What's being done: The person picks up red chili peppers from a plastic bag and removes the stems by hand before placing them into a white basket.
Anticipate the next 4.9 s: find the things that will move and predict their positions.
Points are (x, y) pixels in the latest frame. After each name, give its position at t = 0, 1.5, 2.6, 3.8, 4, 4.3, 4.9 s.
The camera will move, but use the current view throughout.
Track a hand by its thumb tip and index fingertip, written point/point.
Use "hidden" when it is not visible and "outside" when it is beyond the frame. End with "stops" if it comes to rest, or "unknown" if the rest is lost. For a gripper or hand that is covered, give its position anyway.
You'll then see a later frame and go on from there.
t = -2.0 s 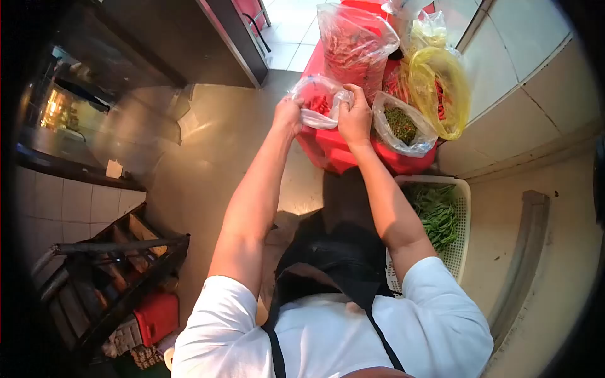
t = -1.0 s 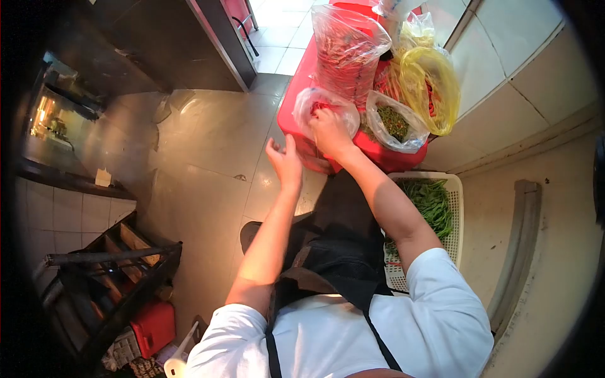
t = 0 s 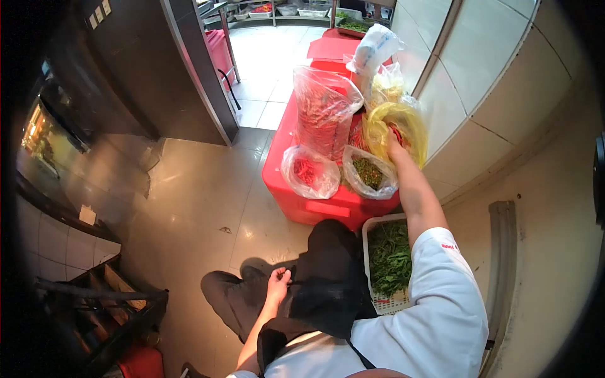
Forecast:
bunch of red chili peppers: hidden hidden (418, 120) (295, 211) (276, 224) (260, 228) (259, 223)
left hand: (288, 271)/(285, 268) (275, 269)/(277, 272) (267, 256)/(265, 252) (290, 220)/(290, 195) (252, 226)/(265, 201) (239, 229)/(251, 204) (244, 217)/(253, 203)
right hand: (379, 139)/(381, 129) (387, 128)/(381, 127) (417, 111)/(419, 108) (298, 213)/(299, 195) (278, 229)/(279, 210) (262, 233)/(260, 214) (259, 226)/(262, 200)

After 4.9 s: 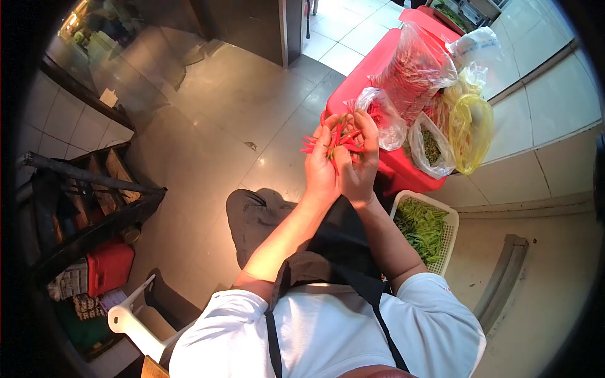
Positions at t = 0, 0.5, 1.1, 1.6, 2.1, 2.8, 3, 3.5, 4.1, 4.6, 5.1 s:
bunch of red chili peppers: (337, 141) (335, 141) (356, 135) (427, 149) (408, 123) (335, 129) (344, 132) (361, 142) (353, 126) (327, 137) (334, 136)
left hand: (322, 129)/(337, 118) (325, 129)/(340, 119) (348, 127)/(355, 122) (422, 131)/(431, 129) (402, 127)/(406, 116) (330, 119)/(335, 105) (330, 120)/(332, 101) (352, 133)/(357, 115) (344, 119)/(363, 119) (334, 125)/(344, 117) (334, 121)/(345, 120)
right hand: (338, 144)/(356, 118) (337, 137)/(349, 112) (343, 137)/(377, 108) (444, 141)/(449, 133) (415, 128)/(413, 117) (338, 126)/(346, 122) (364, 121)/(371, 114) (390, 117)/(393, 111) (358, 116)/(354, 110) (346, 121)/(341, 109) (342, 130)/(341, 114)

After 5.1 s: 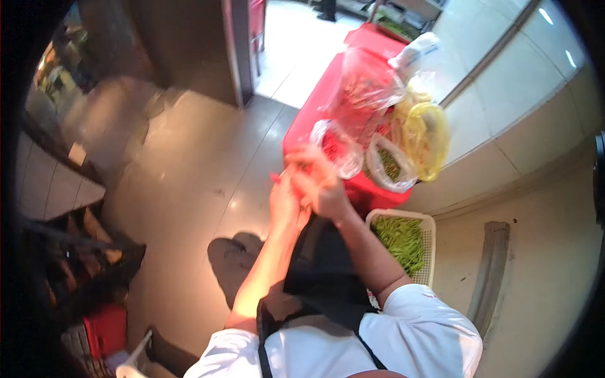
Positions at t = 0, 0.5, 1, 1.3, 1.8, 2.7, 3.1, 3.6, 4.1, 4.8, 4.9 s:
bunch of red chili peppers: (291, 180) (294, 189) (288, 190) (290, 194) (292, 194) (293, 192) (284, 195) (277, 192) (276, 195) (281, 201) (281, 201)
left hand: (289, 165)/(299, 162) (285, 171)/(299, 176) (284, 171)/(295, 178) (282, 176)/(296, 183) (284, 179)/(298, 184) (290, 179)/(301, 182) (278, 178)/(294, 182) (269, 178)/(280, 176) (267, 180)/(281, 181) (276, 182)/(287, 186) (277, 182)/(288, 189)
right hand: (297, 173)/(294, 158) (309, 181)/(306, 169) (302, 182)/(301, 176) (300, 175)/(300, 173) (305, 172)/(302, 164) (304, 178)/(310, 160) (309, 162)/(316, 152) (292, 191)/(295, 185) (291, 185)/(291, 179) (298, 180)/(293, 184) (297, 183)/(295, 187)

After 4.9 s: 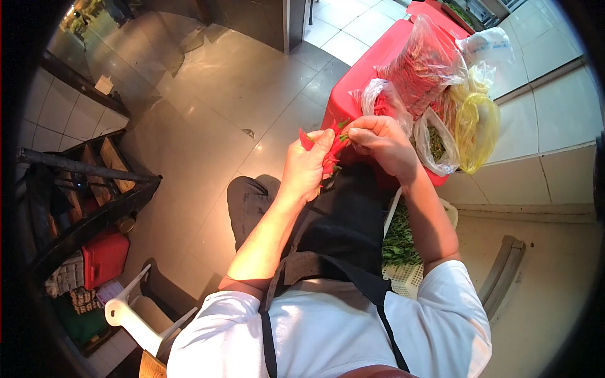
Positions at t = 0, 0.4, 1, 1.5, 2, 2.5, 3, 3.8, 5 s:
bunch of red chili peppers: (327, 151) (332, 152) (339, 152) (357, 160) (347, 167) (325, 150) (305, 153) (336, 132) (336, 125)
left hand: (328, 130)/(337, 140) (334, 133)/(341, 145) (341, 133)/(349, 142) (364, 144)/(366, 150) (356, 149)/(359, 155) (329, 130)/(333, 144) (306, 135)/(313, 144) (339, 115)/(343, 121) (336, 104)/(350, 109)
right hand: (350, 136)/(346, 140) (352, 138)/(349, 145) (443, 137)/(446, 134) (385, 150)/(383, 137) (375, 144)/(372, 147) (351, 139)/(346, 131) (342, 131)/(336, 136) (355, 138)/(358, 118) (389, 104)/(391, 95)

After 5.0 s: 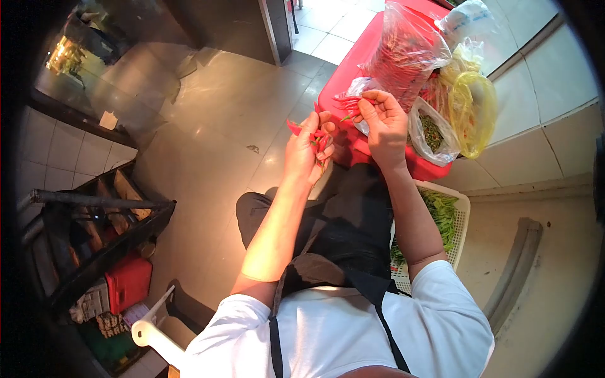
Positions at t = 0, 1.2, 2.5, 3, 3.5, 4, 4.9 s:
bunch of red chili peppers: (314, 134) (323, 148) (311, 155) (320, 162) (328, 161) (327, 166) (315, 155)
left hand: (310, 113)/(326, 115) (327, 128)/(334, 134) (312, 132)/(325, 140) (329, 146)/(336, 156) (338, 149)/(345, 154) (341, 153)/(345, 156) (318, 141)/(323, 144)
right hand: (362, 104)/(363, 94) (379, 99)/(379, 94) (323, 153)/(322, 145) (343, 141)/(341, 143) (432, 125)/(435, 125) (347, 145)/(347, 145) (338, 142)/(338, 137)

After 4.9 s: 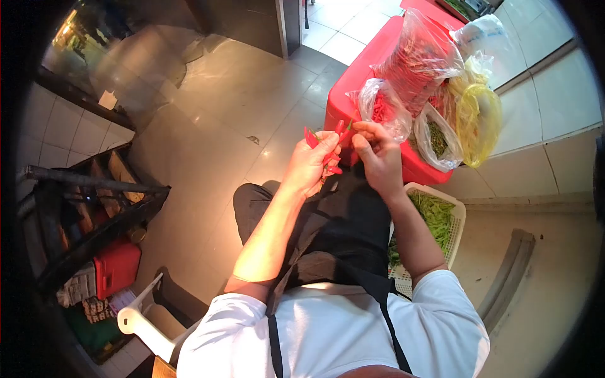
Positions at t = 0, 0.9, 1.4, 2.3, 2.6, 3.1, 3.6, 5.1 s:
bunch of red chili peppers: (329, 149) (363, 157) (280, 160) (213, 162) (210, 162) (234, 158) (252, 202) (291, 204)
single red chili pepper: hidden hidden hidden (302, 197) (286, 184) (245, 148) (264, 200) hidden
left hand: (334, 135)/(338, 139) (369, 145)/(368, 151) (284, 143)/(296, 147) (208, 161)/(216, 160) (207, 161)/(211, 163) (239, 151)/(244, 155) (260, 190)/(266, 197) (301, 194)/(309, 199)
right hand: (354, 138)/(354, 133) (399, 149)/(399, 127) (399, 101)/(401, 95) (304, 199)/(308, 193) (309, 202)/(310, 200) (248, 147)/(246, 146) (267, 189)/(265, 182) (470, 140)/(464, 149)

